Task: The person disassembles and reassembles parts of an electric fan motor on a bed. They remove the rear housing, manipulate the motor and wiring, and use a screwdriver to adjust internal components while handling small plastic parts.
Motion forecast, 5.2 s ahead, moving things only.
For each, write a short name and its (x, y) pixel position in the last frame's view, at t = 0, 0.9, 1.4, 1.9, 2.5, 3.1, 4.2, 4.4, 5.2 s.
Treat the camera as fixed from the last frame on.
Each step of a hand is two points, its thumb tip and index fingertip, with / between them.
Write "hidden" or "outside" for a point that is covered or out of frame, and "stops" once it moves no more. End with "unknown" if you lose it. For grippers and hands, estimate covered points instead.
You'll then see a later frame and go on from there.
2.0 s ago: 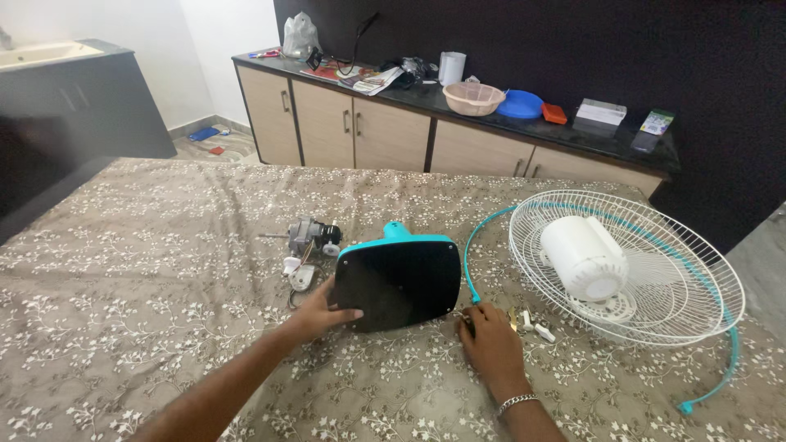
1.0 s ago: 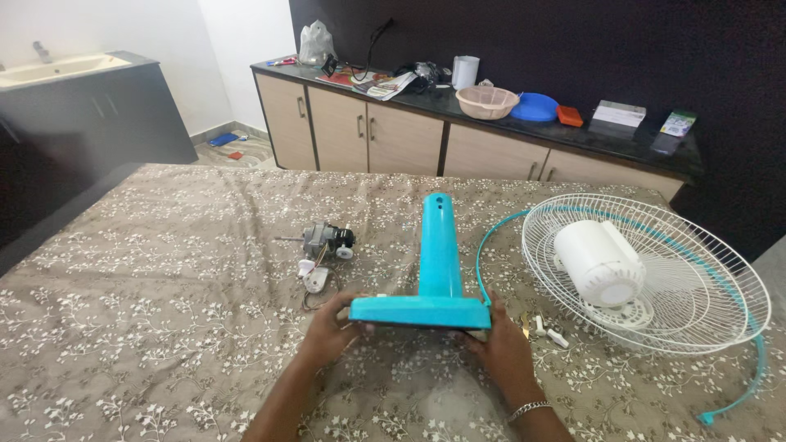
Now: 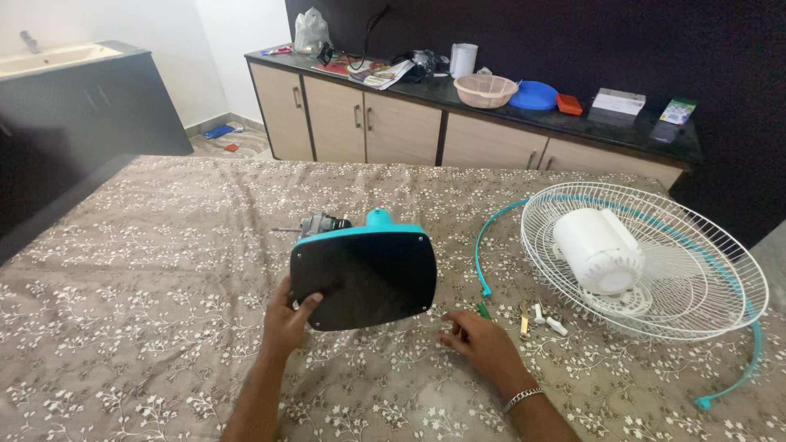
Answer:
teal fan base with black underside: (364, 275) (199, 273) (194, 296) stops
fan motor with wires and white bracket: (323, 226) (323, 226) (323, 226) (323, 226) (330, 231) (332, 232) (423, 313) (423, 305) (411, 306)
left hand: (319, 294)/(309, 271) (150, 314)/(143, 297) (113, 328)/(110, 325) (326, 261)/(301, 238) (351, 249)/(313, 213) (353, 257)/(321, 209) (404, 353)/(438, 287) (404, 320)/(403, 253) (359, 332)/(351, 306)
right hand: (440, 336)/(445, 319) (438, 343)/(441, 336) (438, 343)/(441, 336) (438, 340)/(441, 334) (441, 336)/(446, 331) (441, 337)/(445, 334) (435, 328)/(448, 294) (442, 322)/(453, 293) (403, 326)/(422, 283)

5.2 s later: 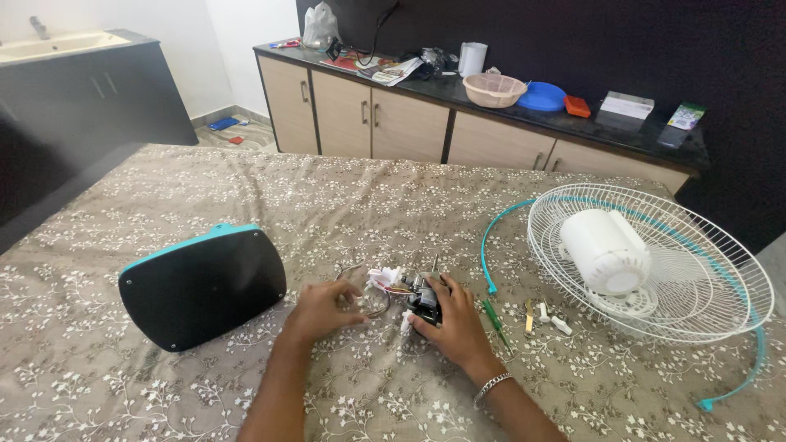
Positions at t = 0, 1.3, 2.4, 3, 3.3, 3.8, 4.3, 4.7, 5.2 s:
left hand: (366, 322)/(358, 297) (370, 311)/(353, 286) (393, 292)/(384, 285) (361, 277)/(350, 281) (372, 244)/(369, 244) (395, 249)/(392, 260) (392, 258)/(392, 279) (409, 269)/(393, 271) (409, 266)/(391, 272)
right hand: (410, 319)/(429, 276) (403, 336)/(424, 284) (409, 317)/(418, 313) (401, 319)/(430, 268) (410, 340)/(438, 271) (423, 353)/(432, 282) (424, 347)/(441, 280) (442, 298)/(436, 278) (421, 305)/(435, 289)

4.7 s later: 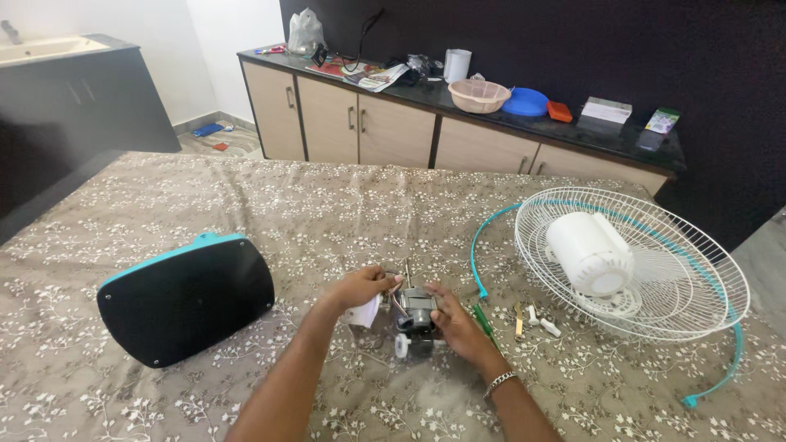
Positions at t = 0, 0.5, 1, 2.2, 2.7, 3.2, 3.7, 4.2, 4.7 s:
fan motor with wires and white bracket: (415, 316) (414, 320) (413, 319) (416, 317) (415, 324) (410, 331) (411, 331) (415, 324) (427, 310)
left hand: (399, 280)/(383, 281) (399, 276)/(381, 283) (379, 277)/(381, 297) (390, 277)/(388, 273) (387, 297)/(385, 296) (392, 297)/(389, 291) (392, 305)/(384, 300) (383, 323)/(393, 298) (393, 308)/(397, 303)
right hand: (433, 308)/(426, 287) (412, 315)/(426, 299) (410, 331)/(426, 286) (401, 335)/(423, 294) (409, 345)/(421, 296) (403, 355)/(412, 307) (402, 352)/(415, 307) (406, 338)/(425, 298) (416, 315)/(440, 289)

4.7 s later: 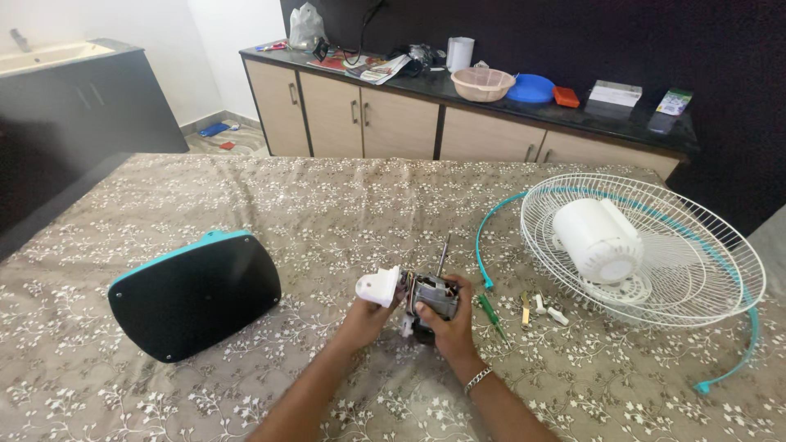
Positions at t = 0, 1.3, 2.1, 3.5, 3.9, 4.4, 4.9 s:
fan motor with wires and white bracket: (431, 301) (426, 315) (432, 299) (420, 281) (420, 284) stops
left hand: (398, 300)/(402, 295) (383, 277)/(388, 275) (389, 304)/(386, 302) (390, 266)/(390, 255) (392, 283)/(394, 275) (397, 280)/(386, 273) (395, 288)/(379, 273)
right hand: (420, 306)/(444, 279) (422, 319)/(433, 284) (420, 299)/(445, 276) (405, 284)/(427, 259) (407, 287)/(430, 263) (407, 288)/(430, 262) (403, 297)/(428, 267)

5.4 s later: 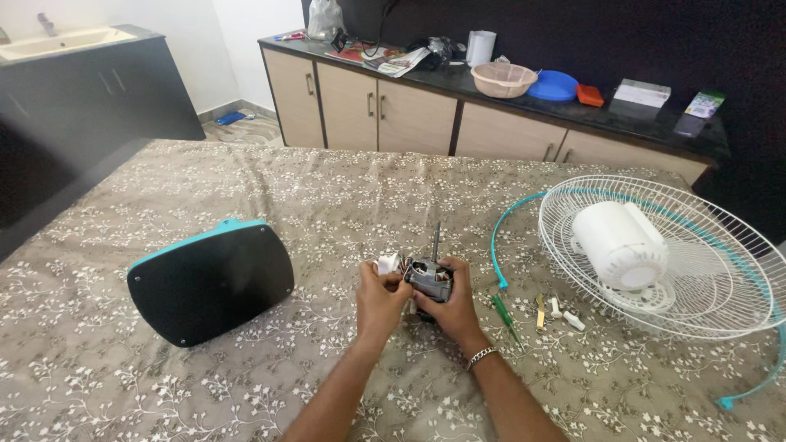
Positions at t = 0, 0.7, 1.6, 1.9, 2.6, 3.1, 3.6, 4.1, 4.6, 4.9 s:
left hand: (405, 283)/(383, 269) (396, 280)/(388, 280) (406, 280)/(407, 272) (400, 282)/(399, 276) (382, 268)/(376, 267) (405, 291)/(394, 270) (407, 301)/(405, 286) (399, 287)/(399, 279) (406, 278)/(389, 272) (402, 278)/(380, 273)
right hand: (414, 295)/(441, 262) (413, 291)/(436, 259) (413, 283)/(436, 253) (416, 279)/(439, 252) (416, 281)/(437, 255) (421, 275)/(443, 254) (421, 277)/(444, 258) stops

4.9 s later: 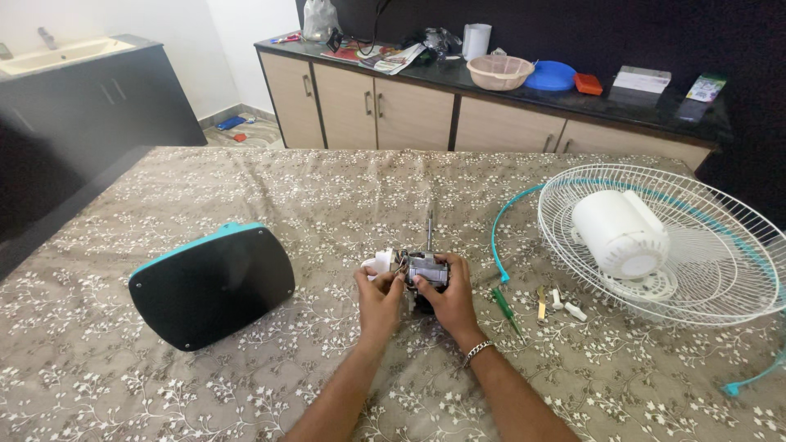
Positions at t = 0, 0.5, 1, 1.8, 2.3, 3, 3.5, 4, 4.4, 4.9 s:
fan motor with wires and white bracket: (425, 275) (423, 275) (418, 275) (394, 279) (401, 290) (404, 275) (410, 273) (404, 269) stops
left hand: (401, 275)/(378, 271) (393, 282)/(389, 280) (393, 281)/(383, 274) (374, 282)/(362, 272) (381, 284)/(365, 276) (373, 288)/(382, 287) (409, 282)/(397, 252) (389, 256)/(384, 247) (395, 254)/(381, 257) (413, 316)/(379, 250)
right hand: (417, 278)/(439, 257) (416, 280)/(438, 257) (418, 280)/(436, 253) (394, 273)/(377, 255) (387, 271)/(385, 270) (407, 253)/(408, 249) (415, 252)/(412, 249) (405, 261)/(420, 259) (422, 248)/(421, 255) (426, 262)/(418, 264)

